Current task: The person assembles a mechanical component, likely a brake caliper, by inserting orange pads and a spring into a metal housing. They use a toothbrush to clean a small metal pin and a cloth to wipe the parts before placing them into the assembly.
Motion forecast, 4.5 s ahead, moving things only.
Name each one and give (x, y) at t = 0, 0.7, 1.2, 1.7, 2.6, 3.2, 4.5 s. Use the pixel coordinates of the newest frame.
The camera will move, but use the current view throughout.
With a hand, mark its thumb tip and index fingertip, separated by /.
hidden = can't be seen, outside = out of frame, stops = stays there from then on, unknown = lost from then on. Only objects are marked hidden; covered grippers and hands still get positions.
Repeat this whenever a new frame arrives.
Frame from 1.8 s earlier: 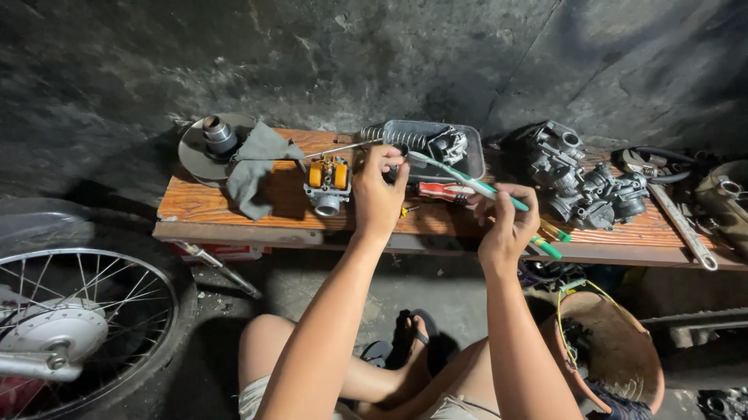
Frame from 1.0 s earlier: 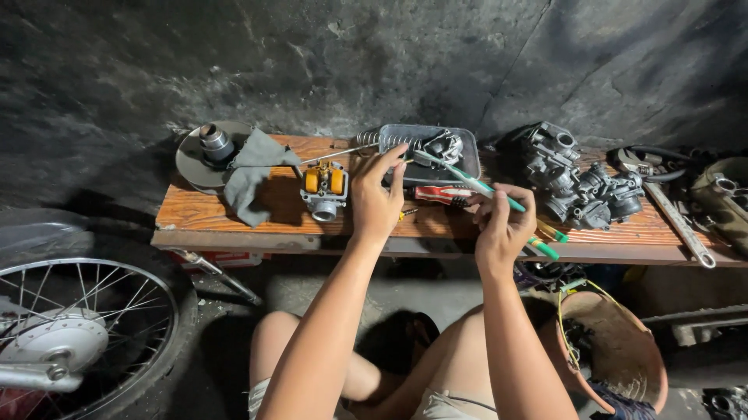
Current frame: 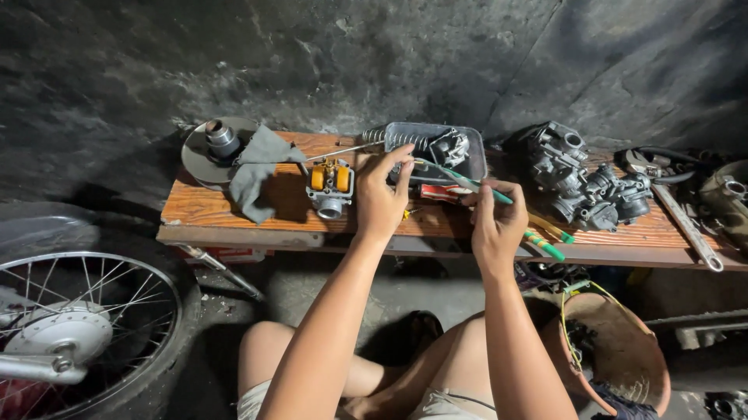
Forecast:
green and white toothbrush: (465, 181) (474, 182) (479, 182) (473, 185) (478, 181) stops
left hand: (412, 164)/(416, 146) (411, 164)/(404, 159) (410, 163)/(404, 159) (409, 164)/(413, 153) (392, 162)/(405, 150) (407, 183)/(411, 177) (422, 174)/(426, 168)
right hand: (486, 186)/(483, 186) (512, 189)/(507, 188) (513, 192)/(509, 190) (508, 192)/(503, 192) (509, 190)/(503, 188) (507, 189)/(500, 189) (515, 191)/(505, 187)

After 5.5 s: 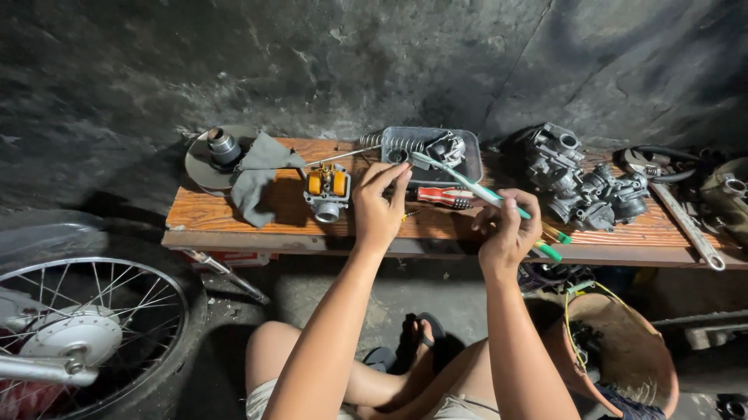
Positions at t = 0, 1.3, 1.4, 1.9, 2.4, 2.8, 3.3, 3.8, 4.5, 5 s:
green and white toothbrush: (472, 186) (468, 188) (464, 188) (462, 188) (463, 187) (463, 187) (467, 188) (469, 180) (457, 167) (457, 167)
small brass pin: (410, 166) (409, 175) (410, 175) (408, 176) (407, 174) (408, 175) (407, 170) (421, 180) (440, 194) (446, 198)
left hand: (411, 172)/(413, 166) (412, 178)/(403, 176) (412, 179)/(404, 177) (411, 180)/(403, 179) (410, 179)/(403, 177) (409, 180)/(402, 178) (409, 176)/(402, 174) (409, 175)/(407, 164) (436, 196)/(435, 195) (364, 211)/(363, 199)
right hand: (516, 198)/(506, 193) (507, 200)/(499, 195) (500, 200)/(494, 195) (498, 201)/(493, 197) (496, 199)/(490, 196) (500, 199)/(492, 195) (504, 200)/(498, 196) (482, 193)/(519, 167) (434, 208)/(437, 197) (443, 203)/(444, 204)

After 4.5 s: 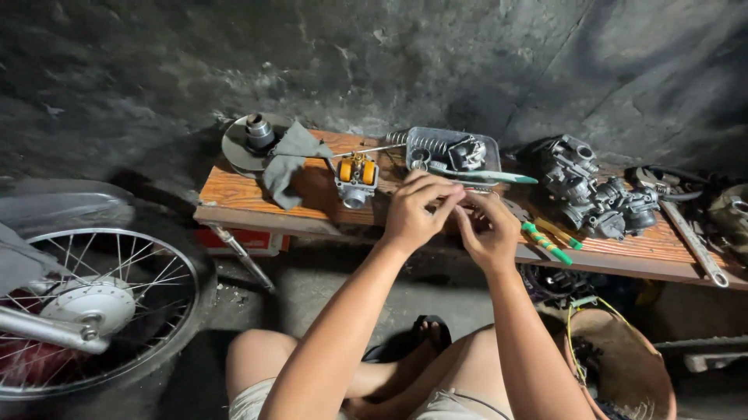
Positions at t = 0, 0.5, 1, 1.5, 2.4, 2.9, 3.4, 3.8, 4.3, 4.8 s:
small brass pin: (466, 191) (471, 196) (281, 218) (274, 197) (284, 192) (281, 190) (282, 192) (280, 194) (276, 199) (284, 193)
left hand: (462, 193)/(462, 191) (397, 198)/(398, 187) (271, 194)/(270, 192) (273, 200)/(265, 182) (287, 193)/(287, 187) (280, 196)/(283, 186) (280, 196)/(280, 191) (280, 193)/(276, 189) (267, 186)/(267, 190) (291, 194)/(284, 192)
right hand: (458, 205)/(463, 195) (468, 201)/(469, 201) (289, 225)/(287, 220) (283, 207)/(283, 203) (295, 202)/(288, 206) (289, 210)/(290, 184) (281, 206)/(284, 197) stops

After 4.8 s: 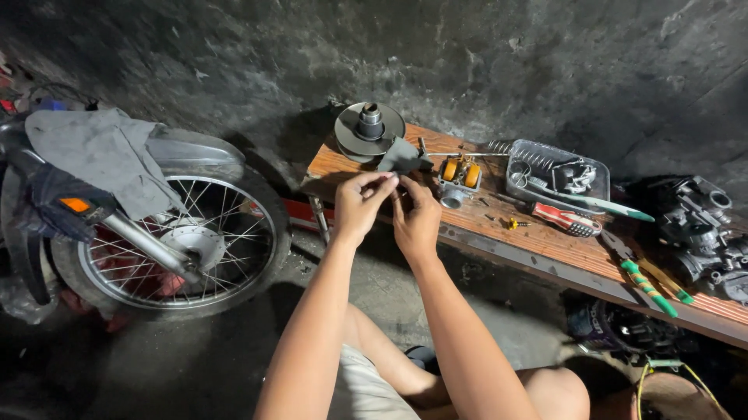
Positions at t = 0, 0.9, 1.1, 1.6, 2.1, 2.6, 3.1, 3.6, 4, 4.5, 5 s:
small brass pin: (396, 177) (388, 173) (389, 174) (395, 180) (396, 177) (399, 176) (397, 186) (481, 203) (495, 198) (475, 171) (477, 186)
left hand: (402, 180)/(394, 176) (383, 170)/(384, 162) (392, 180)/(386, 166) (394, 190)/(397, 182) (394, 187)/(396, 179) (395, 187)/(397, 180) (385, 190)/(390, 171) (441, 206)/(407, 158) (484, 203)/(455, 153) (476, 212)/(455, 151) (475, 219)/(454, 170)
right hand: (391, 189)/(395, 180) (404, 183)/(401, 171) (403, 183)/(404, 170) (400, 185)/(400, 176) (402, 184)/(397, 172) (402, 185)/(399, 173) (404, 186)/(401, 184) (492, 213)/(496, 206) (506, 201)/(504, 197) (479, 178)/(483, 175) (486, 196)/(484, 190)

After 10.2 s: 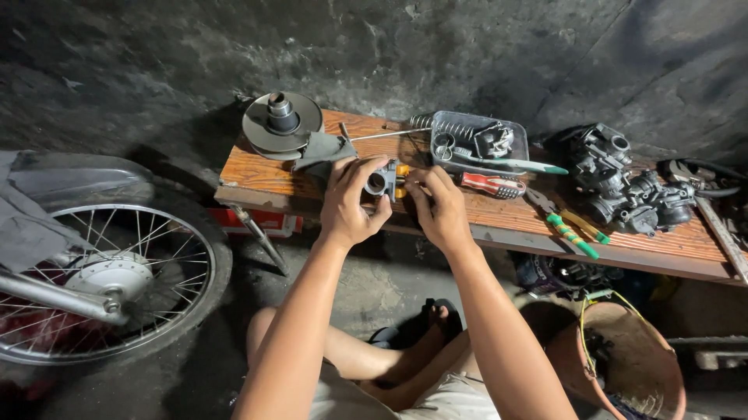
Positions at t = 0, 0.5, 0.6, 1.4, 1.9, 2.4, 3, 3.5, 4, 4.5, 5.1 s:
metal carburetor housing with orange floats: (385, 181) (385, 180) (384, 181) (378, 173) (375, 167) (370, 162) (369, 163) (374, 164) (376, 160) (375, 160) (387, 123)
left hand: (389, 197)/(388, 161) (389, 197)/(389, 160) (389, 197)/(390, 160) (377, 182)/(373, 153) (352, 169)/(356, 152) (342, 160)/(354, 136) (391, 181)/(342, 133) (392, 189)/(356, 138) (381, 182)/(361, 138) (398, 181)/(357, 135) (466, 101)/(460, 66)
right hand: (409, 184)/(408, 181) (407, 184)/(407, 182) (407, 183)/(408, 181) (456, 173)/(449, 167) (526, 177)/(519, 169) (519, 178)/(511, 173) (511, 178)/(505, 173) (516, 181)/(509, 175) (511, 180)/(504, 175) (509, 179)/(501, 175) (536, 144)/(536, 136)

